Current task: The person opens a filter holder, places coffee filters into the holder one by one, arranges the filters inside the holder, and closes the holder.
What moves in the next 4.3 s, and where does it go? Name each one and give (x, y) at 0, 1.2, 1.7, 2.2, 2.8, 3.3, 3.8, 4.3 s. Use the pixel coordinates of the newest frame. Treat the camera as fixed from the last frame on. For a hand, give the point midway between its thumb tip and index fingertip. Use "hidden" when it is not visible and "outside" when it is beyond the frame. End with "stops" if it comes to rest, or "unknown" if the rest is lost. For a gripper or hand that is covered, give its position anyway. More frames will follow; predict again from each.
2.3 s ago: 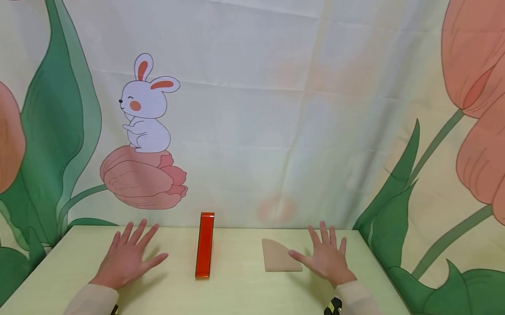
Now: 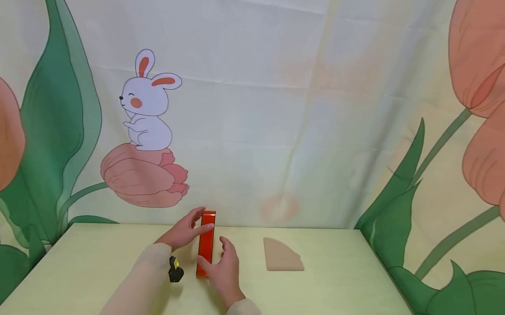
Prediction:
orange filter holder with hinged lid: (206, 244) (206, 243) (207, 245) (214, 247) (221, 258) (222, 275) (219, 286) (209, 289)
left hand: (209, 209) (213, 215) (212, 216) (214, 221) (214, 238) (216, 259) (214, 271) (205, 275)
right hand: (209, 235) (203, 238) (203, 240) (211, 244) (222, 253) (225, 265) (222, 274) (212, 278)

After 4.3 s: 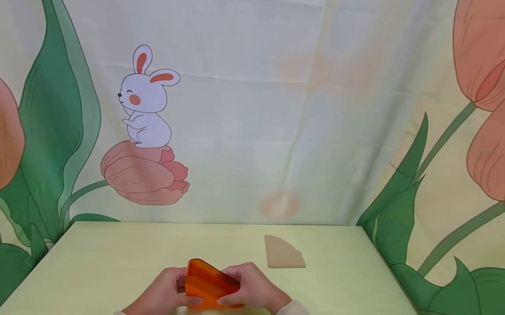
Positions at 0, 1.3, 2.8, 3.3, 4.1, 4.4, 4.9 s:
right hand: (213, 275) (203, 262) (214, 247) (236, 247) (259, 254) (262, 256) (264, 257)

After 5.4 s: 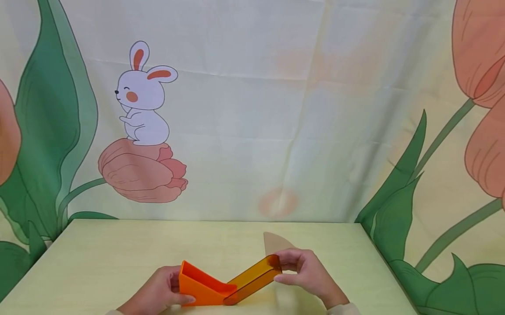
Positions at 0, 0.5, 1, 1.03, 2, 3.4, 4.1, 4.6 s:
right hand: (265, 254) (277, 229) (275, 227) (275, 227) (273, 232) stops

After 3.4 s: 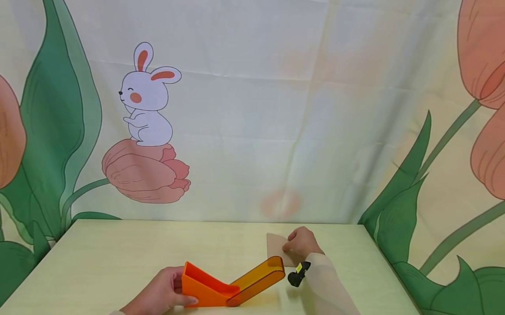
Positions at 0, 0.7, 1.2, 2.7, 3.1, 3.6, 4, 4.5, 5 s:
brown paper coffee filter: (279, 249) (278, 248) (278, 248) (283, 238) (279, 234) (271, 234) (260, 235) (244, 244) (227, 259)
right hand: (277, 235) (276, 233) (276, 235) (279, 226) (275, 224) (268, 222) (257, 222) (243, 231) (229, 243)

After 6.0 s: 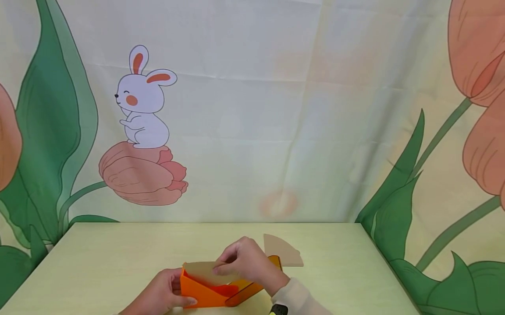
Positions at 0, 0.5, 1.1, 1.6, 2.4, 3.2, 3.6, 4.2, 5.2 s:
brown paper coffee filter: (206, 272) (204, 275) (203, 278) (204, 281) (204, 280) (204, 279) (205, 280) (205, 281) (212, 284)
right hand: (212, 258) (210, 263) (209, 270) (209, 272) (209, 271) (209, 271) (208, 269) (209, 272) (248, 225)

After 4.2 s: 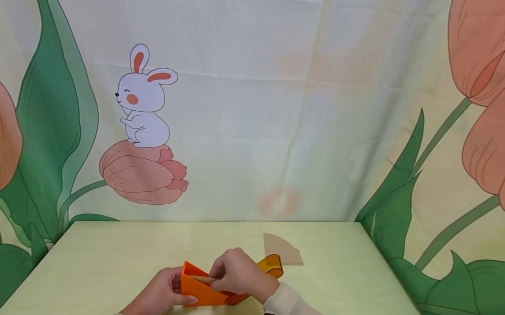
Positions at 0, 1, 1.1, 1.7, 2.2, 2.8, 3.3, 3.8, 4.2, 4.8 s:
right hand: (209, 271) (248, 224) (253, 222) (270, 228) (274, 233) stops

